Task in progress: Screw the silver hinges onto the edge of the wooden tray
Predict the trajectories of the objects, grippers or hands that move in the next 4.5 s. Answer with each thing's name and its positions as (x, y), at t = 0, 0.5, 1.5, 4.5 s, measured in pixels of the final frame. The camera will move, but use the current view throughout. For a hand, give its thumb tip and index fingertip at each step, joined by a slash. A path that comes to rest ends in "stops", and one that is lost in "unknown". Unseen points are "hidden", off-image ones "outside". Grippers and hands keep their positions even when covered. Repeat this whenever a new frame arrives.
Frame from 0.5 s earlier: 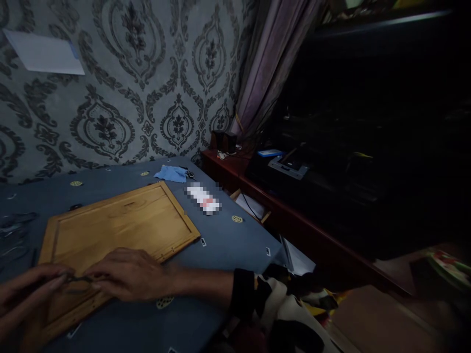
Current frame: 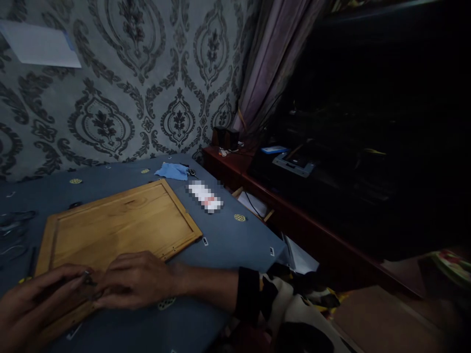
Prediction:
silver metal hinge: (88, 281) (99, 268) (27, 320) outside
right hand: (85, 309)/(93, 293) (98, 291)/(100, 288) (20, 334)/(17, 342) (224, 297)/(215, 285)

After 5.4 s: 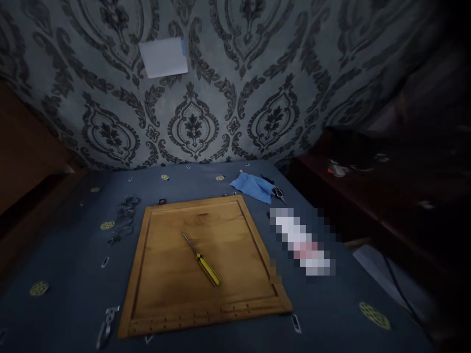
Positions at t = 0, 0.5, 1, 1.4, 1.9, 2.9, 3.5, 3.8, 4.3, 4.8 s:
silver metal hinge: (107, 327) (107, 327) (107, 327) (99, 323) (112, 328) (133, 333) (138, 329) stops

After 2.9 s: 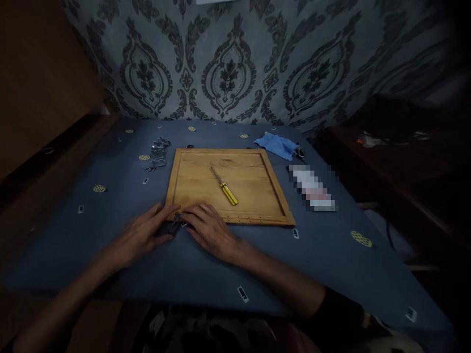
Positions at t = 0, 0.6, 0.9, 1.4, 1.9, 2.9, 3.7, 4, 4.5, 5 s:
silver metal hinge: (175, 224) (177, 224) (178, 223) (178, 224) (179, 224) (178, 223) (178, 224) (178, 224) (181, 215) (172, 216)
left hand: (169, 232)/(176, 208) (175, 195)/(173, 183) (174, 192)/(173, 181) (174, 192)/(171, 179) (170, 192)/(169, 180) (170, 193)/(168, 182) (174, 190)/(172, 180) (174, 193)/(172, 189) (179, 220)/(179, 219) (179, 212)/(175, 208)
right hand: (186, 226)/(178, 219) (188, 221)/(185, 219) (188, 218)/(185, 214) (188, 217)/(185, 215) (185, 217)/(182, 216) (187, 217)/(181, 215) (189, 218)/(187, 214) (189, 217)/(188, 213) (190, 217)/(188, 214) (186, 227)/(177, 213)

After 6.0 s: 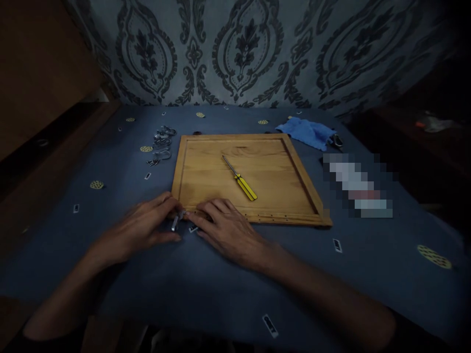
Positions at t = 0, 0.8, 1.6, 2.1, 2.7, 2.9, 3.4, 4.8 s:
right hand: (195, 228)/(185, 214) (197, 227)/(187, 214) (195, 232)/(184, 215) (194, 232)/(184, 216) (194, 230)/(184, 215) (194, 231)/(182, 215) (195, 232)/(181, 223) (196, 230)/(181, 223)

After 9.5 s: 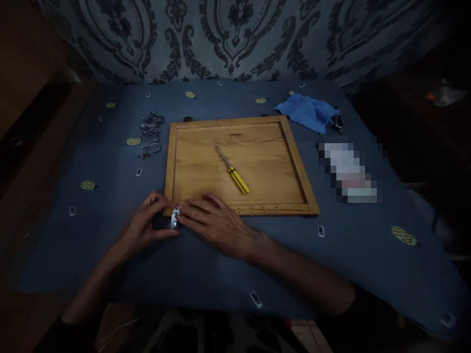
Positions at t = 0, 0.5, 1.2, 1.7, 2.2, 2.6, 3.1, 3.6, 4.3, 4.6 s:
silver metal hinge: (174, 217) (175, 216) (174, 216) (173, 216) (173, 215) (174, 216) (172, 220) (171, 217) (173, 211) (173, 205)
left hand: (180, 227)/(178, 207) (180, 228)/(178, 206) (177, 226)/(175, 207) (178, 226)/(176, 206) (178, 225)/(175, 207) (176, 226)/(174, 207) (171, 182)/(171, 183) (175, 166)/(168, 163) (171, 164)/(173, 156) (171, 159)/(172, 154)
right hand: (192, 226)/(177, 217) (192, 225)/(176, 218) (189, 226)/(175, 218) (189, 226)/(174, 219) (187, 226)/(173, 219) (187, 226)/(173, 219) (186, 229)/(174, 222) (193, 221)/(176, 221) (188, 221)/(174, 215) (188, 215)/(175, 210)

